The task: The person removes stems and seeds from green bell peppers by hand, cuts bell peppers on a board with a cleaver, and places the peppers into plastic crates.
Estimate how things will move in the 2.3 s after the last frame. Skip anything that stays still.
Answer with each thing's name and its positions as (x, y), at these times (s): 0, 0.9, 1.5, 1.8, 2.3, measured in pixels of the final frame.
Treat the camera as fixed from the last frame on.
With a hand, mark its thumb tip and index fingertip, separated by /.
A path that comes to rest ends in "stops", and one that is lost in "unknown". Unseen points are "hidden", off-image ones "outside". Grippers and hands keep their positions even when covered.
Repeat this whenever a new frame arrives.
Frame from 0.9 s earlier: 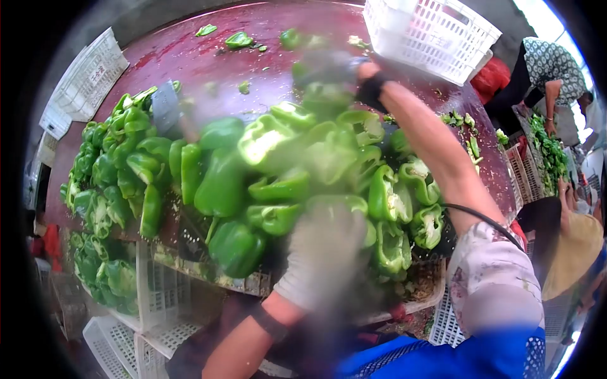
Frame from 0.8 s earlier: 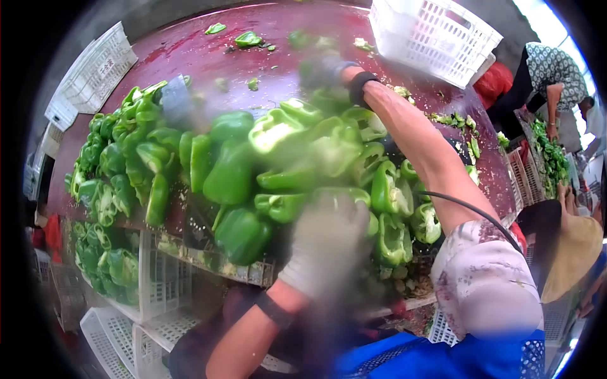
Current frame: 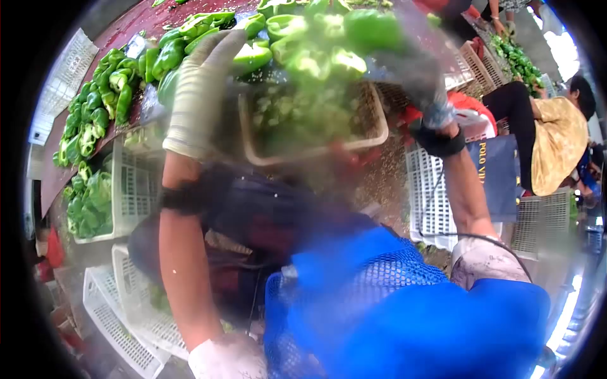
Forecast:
green bell pepper half: (373, 30) (400, 26) hidden hidden hidden
left hand: (243, 34)/(238, 30) (270, 81)/(256, 71) (310, 90)/(293, 71) (332, 92)/(312, 71) (324, 80)/(298, 59)
right hand: (375, 57)/(372, 39) (252, 132)/(257, 124) (311, 22)/(322, 14) (429, 118)/(425, 107) (502, 162)/(499, 137)

